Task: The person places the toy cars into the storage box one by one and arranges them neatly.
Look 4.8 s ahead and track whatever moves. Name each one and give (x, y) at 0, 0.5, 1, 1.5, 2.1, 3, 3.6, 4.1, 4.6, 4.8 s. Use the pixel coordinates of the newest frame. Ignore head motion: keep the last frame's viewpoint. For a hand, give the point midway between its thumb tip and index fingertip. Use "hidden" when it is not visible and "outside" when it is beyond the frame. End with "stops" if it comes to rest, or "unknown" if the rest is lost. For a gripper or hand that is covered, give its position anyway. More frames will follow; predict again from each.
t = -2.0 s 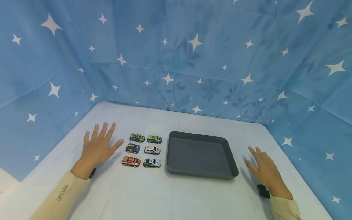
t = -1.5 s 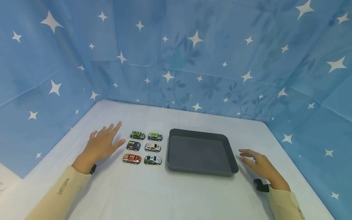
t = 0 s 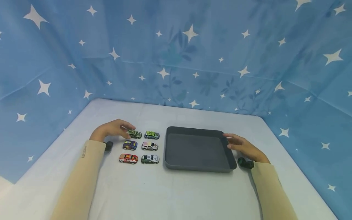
dark green patterned toy car: (134, 134) (133, 134) (133, 132) (137, 128) (144, 125) (161, 122) (174, 124) (180, 125) (188, 123) (192, 125)
left hand: (135, 135) (134, 135) (134, 133) (139, 129) (145, 126) (163, 122) (175, 125) (181, 126) (190, 124) (193, 126)

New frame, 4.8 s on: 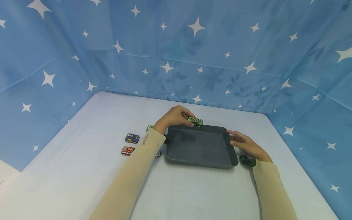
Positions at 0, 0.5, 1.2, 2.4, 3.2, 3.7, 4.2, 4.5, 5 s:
dark green patterned toy car: (195, 121) (204, 124) (209, 130) (213, 138) stops
left hand: (197, 122) (205, 125) (211, 131) (215, 138) (215, 130) (212, 126) (205, 126) (197, 125) (184, 125)

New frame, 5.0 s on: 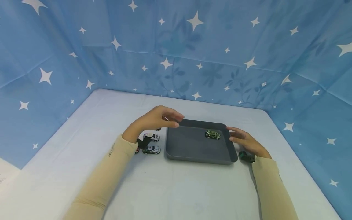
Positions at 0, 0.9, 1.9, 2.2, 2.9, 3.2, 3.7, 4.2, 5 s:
dark blue toy car: (131, 135) (131, 135) (131, 135) (131, 135) (132, 135) (132, 136) (133, 132) (136, 128) (144, 127)
left hand: (183, 122) (159, 123) (141, 124) (138, 129) (135, 137) (135, 137) (136, 133) (140, 130) (148, 128)

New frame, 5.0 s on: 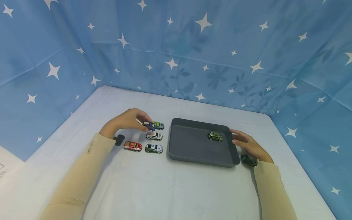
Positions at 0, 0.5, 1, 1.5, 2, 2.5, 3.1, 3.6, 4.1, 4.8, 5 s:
dark blue toy car: (149, 126) (159, 123) (170, 122) (179, 121) (190, 122) (199, 125) (206, 130) (210, 134) (216, 139) (219, 144) (219, 144)
left hand: (152, 127) (162, 125) (173, 124) (183, 123) (193, 124) (202, 127) (210, 132) (215, 136) (221, 140) (223, 144) (223, 145)

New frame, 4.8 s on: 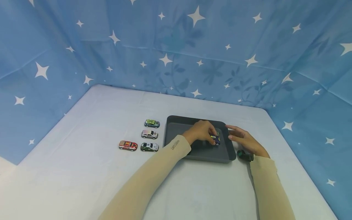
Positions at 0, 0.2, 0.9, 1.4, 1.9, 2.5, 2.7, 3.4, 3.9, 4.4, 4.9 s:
left hand: (219, 140) (219, 141) (219, 142) (219, 138) (214, 133) (207, 131) (202, 131) (181, 130) (168, 132) (151, 135) (140, 141)

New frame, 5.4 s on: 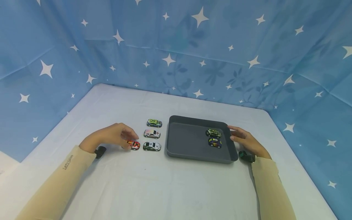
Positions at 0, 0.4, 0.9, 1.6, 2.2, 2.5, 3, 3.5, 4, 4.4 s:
red and orange toy car: (132, 145) (132, 145) (133, 145) (140, 140) (154, 138) (161, 139) (172, 142) (183, 143) (189, 144) (193, 145)
left hand: (136, 146) (133, 147) (134, 148) (143, 142) (156, 141) (163, 142) (175, 144) (186, 145) (192, 147) (197, 147)

